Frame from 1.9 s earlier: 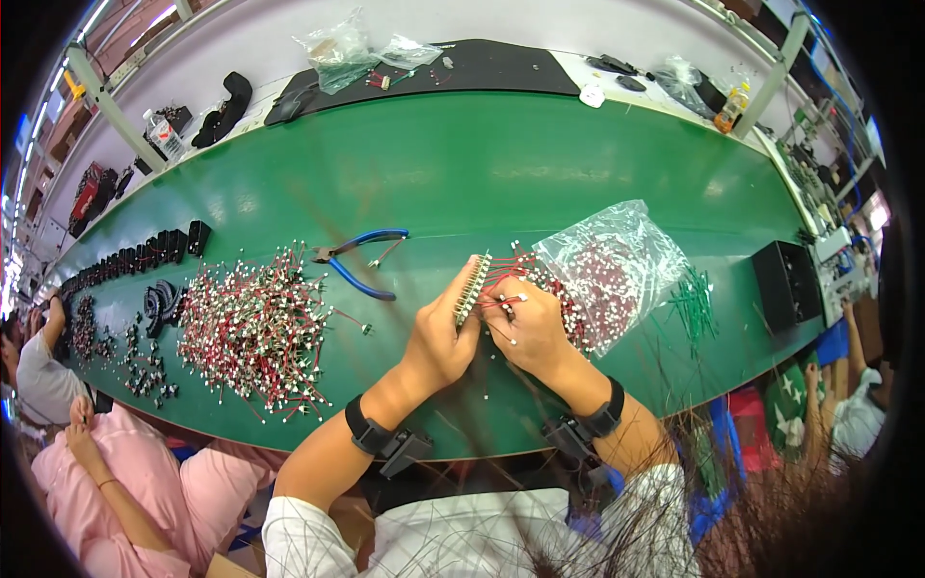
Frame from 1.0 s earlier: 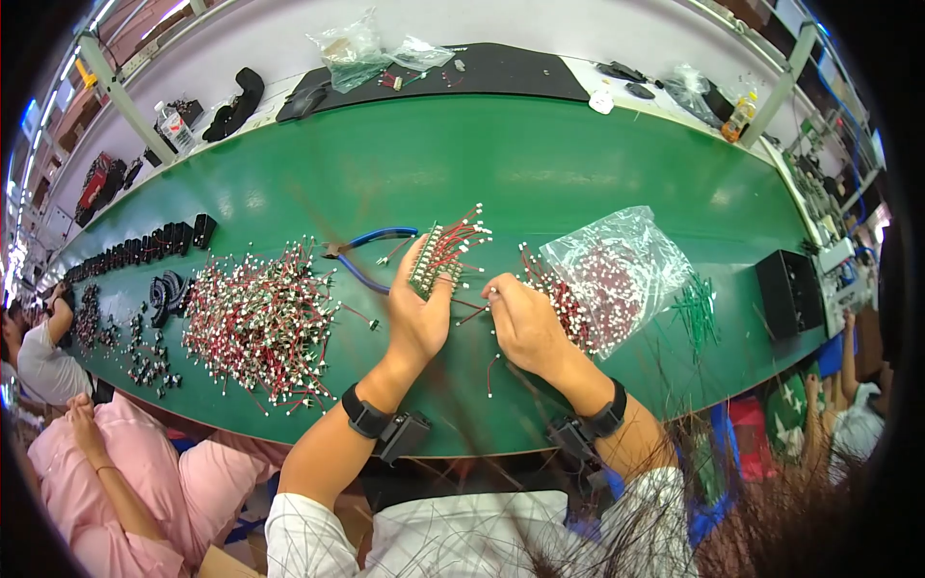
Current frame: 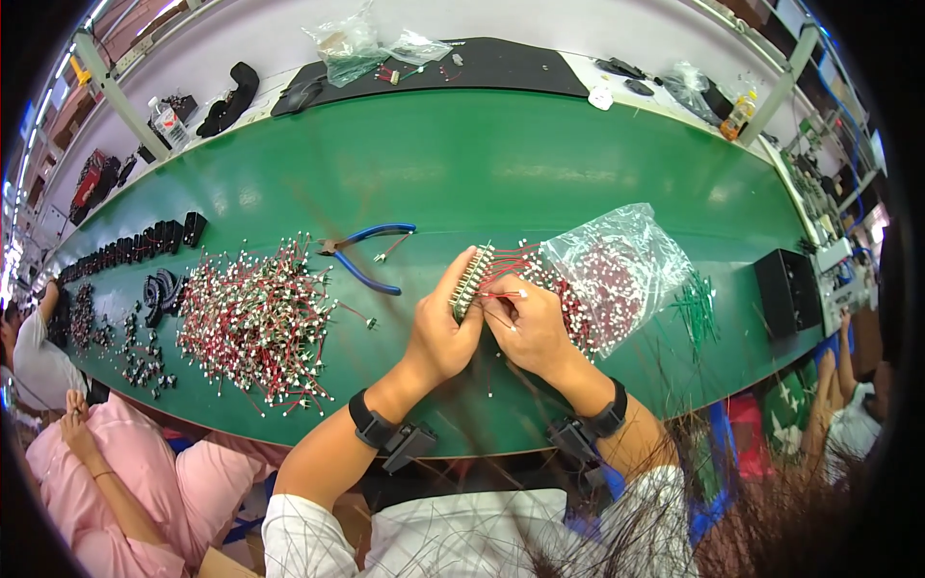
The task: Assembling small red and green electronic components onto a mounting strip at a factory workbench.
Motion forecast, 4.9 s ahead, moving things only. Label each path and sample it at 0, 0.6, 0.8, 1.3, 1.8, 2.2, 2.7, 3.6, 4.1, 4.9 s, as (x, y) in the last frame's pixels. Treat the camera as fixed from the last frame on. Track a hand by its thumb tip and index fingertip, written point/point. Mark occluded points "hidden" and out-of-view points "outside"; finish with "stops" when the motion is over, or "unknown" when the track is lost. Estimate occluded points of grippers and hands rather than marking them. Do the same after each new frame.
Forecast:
green circuit board strip with connectors: (471, 282) (498, 277) (489, 275) (496, 277) (476, 281) stops
small bunch of red wires with white plugs: (504, 296) (527, 304) (514, 301) (525, 299) (507, 300) stops
left hand: (477, 298)/(470, 247) (496, 299)/(487, 240) (486, 298)/(477, 240) (500, 301)/(493, 244) (478, 301)/(477, 254) (477, 305)/(479, 255) (481, 305)/(473, 245) (485, 306)/(483, 248) (482, 305)/(482, 248) (480, 302)/(476, 247)
right hand: (485, 301)/(490, 291) (503, 298)/(503, 290) (493, 297)/(493, 291) (506, 297)/(504, 288) (489, 300)/(490, 292) (486, 303)/(490, 300) stops

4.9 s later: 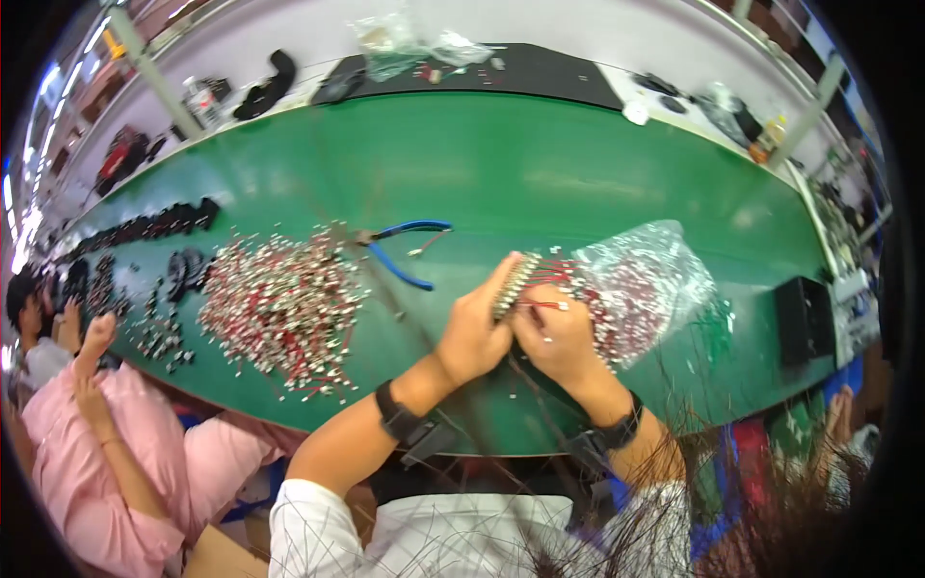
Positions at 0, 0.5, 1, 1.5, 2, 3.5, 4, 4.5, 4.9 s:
green circuit board strip with connectors: (515, 286) (515, 286) (514, 286) (497, 285) (476, 267) (498, 272) (512, 281) (518, 280) (546, 281)
small bunch of red wires with white plugs: (539, 308) (540, 311) (540, 310) (519, 303) (520, 280) (526, 305) (532, 311) (534, 311) (562, 309)
left hand: (514, 305)/(515, 250) (515, 306)/(520, 253) (512, 307)/(518, 256) (499, 305)/(513, 259) (483, 276)/(480, 244) (510, 294)/(503, 242) (518, 306)/(516, 251) (511, 305)/(519, 248) (529, 309)/(537, 248)
right hand: (517, 311)/(526, 308) (513, 312)/(526, 307) (519, 312)/(523, 304) (508, 312)/(514, 313) (516, 293)/(522, 287) (517, 306)/(518, 299) (519, 306)/(521, 298) (522, 306)/(523, 297) (542, 303)/(544, 303)

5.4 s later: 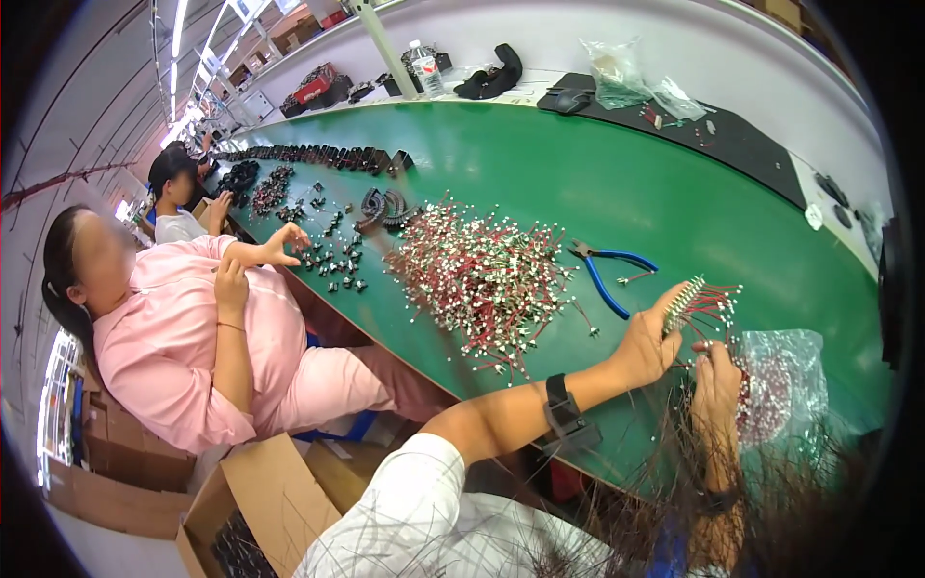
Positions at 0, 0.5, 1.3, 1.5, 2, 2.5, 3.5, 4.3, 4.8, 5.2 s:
green circuit board strip with connectors: (682, 306) (679, 305) (662, 303) (671, 310) (677, 317) (687, 332) (698, 338) (667, 317) stops
small bunch of red wires with white plugs: (704, 350) (703, 351) (702, 354) (706, 356) (689, 351) (690, 355) (702, 357) (678, 337) stops
left hand: (674, 331)/(686, 280) (671, 327)/(681, 279) (669, 323)/(669, 282) (672, 330)/(675, 285) (676, 343)/(679, 290) (678, 357)/(697, 304) (690, 358)/(712, 312) (659, 343)/(677, 299) stops
right hand: (705, 354)/(700, 349) (714, 349)/(709, 332) (706, 358)/(710, 350) (702, 359)/(707, 351) (689, 359)/(691, 354) (685, 360)/(687, 356) (685, 372)/(689, 376) (662, 359)/(665, 356) (667, 356)/(669, 354) (670, 351)/(679, 356)

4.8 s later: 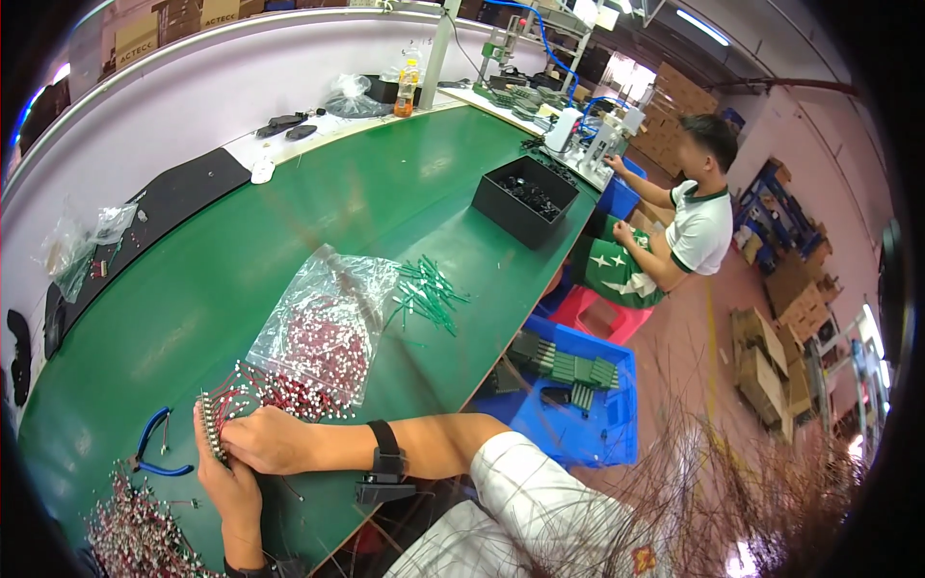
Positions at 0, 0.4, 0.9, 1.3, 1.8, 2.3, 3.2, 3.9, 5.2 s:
green circuit board strip with connectors: (212, 428) (207, 426) (187, 429) (187, 428) (187, 428) (189, 426) (187, 430) (203, 421) (225, 419)
small bunch of red wires with white plugs: (228, 428) (224, 427) (224, 415) (240, 391) (230, 399) (222, 392) hidden (246, 427) (250, 446)
left hand: (227, 445)/(198, 408) (226, 444)/(195, 407) (201, 439)/(173, 412) (203, 440)/(174, 412) (203, 440)/(173, 412) (204, 437)/(174, 410) (205, 432)/(176, 409) (218, 432)/(188, 405) (244, 435)/(208, 404)
right hand: (235, 451)/(237, 444) (228, 449)/(237, 441) (239, 434)/(235, 422) (256, 428)/(251, 413) (247, 422)/(243, 413) (231, 405)/(231, 397) (229, 417)/(220, 409) (239, 428)/(235, 422) (236, 447)/(240, 445)

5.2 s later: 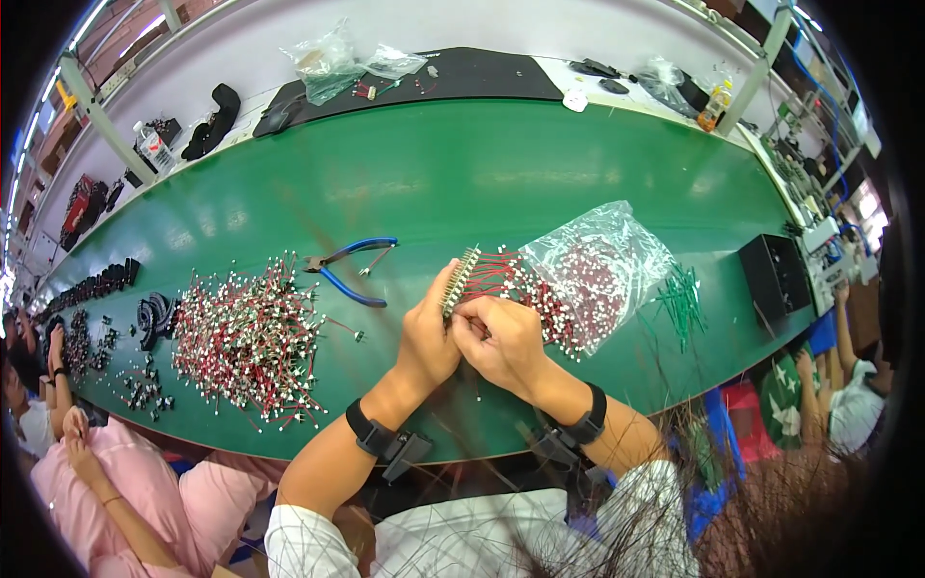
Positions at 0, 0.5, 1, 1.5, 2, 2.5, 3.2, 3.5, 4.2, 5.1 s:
green circuit board strip with connectors: (460, 283) (463, 279) (428, 264) (402, 262) (445, 246) (412, 245) (421, 271) (424, 272) (439, 281) (450, 286)
left hand: (465, 308)/(454, 260) (465, 308)/(456, 258) (436, 285)/(427, 250) (413, 272)/(404, 244) (437, 263)/(408, 236) (423, 255)/(400, 231) (428, 281)/(416, 251) (432, 285)/(423, 257) (446, 293)/(440, 264) (455, 300)/(446, 269)
right hand: (459, 315)/(466, 315) (461, 309)/(469, 307) (468, 305)/(472, 291) (492, 366)/(456, 310) (473, 348)/(471, 340) (489, 282)/(492, 282) (501, 271)/(494, 268) (485, 272)/(481, 274) (483, 278)/(474, 272) (488, 278)/(491, 274)

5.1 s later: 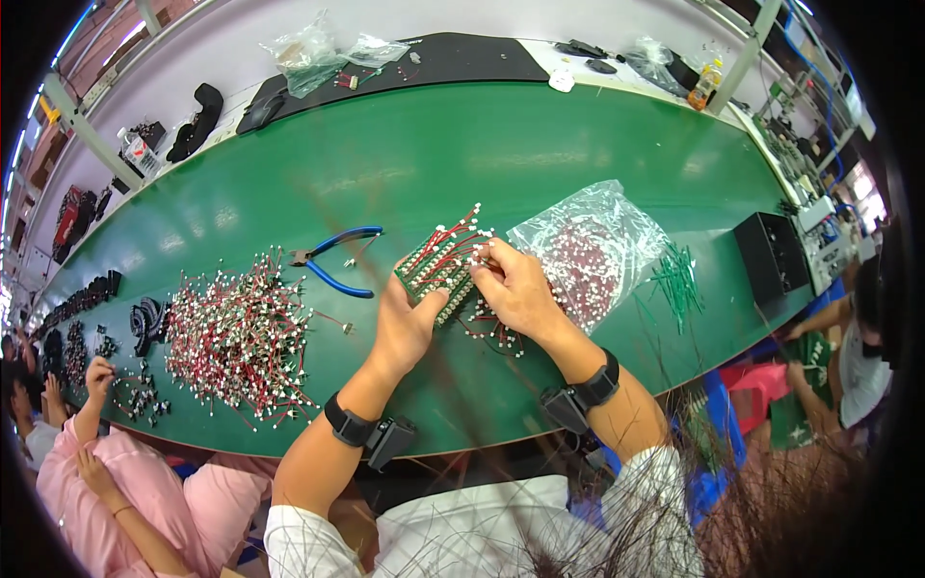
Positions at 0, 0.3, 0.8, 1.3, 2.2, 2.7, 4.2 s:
green circuit board strip with connectors: (438, 275) (442, 278) (443, 278) (446, 275) (442, 277) (421, 267) (436, 281)
small bunch of red wires with white plugs: (478, 257) (482, 261) (483, 261) (485, 264) (492, 273) (484, 255) (484, 281)
right hand: (476, 264)/(480, 260) (481, 265)/(481, 258) (482, 267)/(482, 258) (480, 274)/(479, 260) (484, 272)/(480, 262) (482, 263)/(485, 253) (470, 283)/(476, 266)

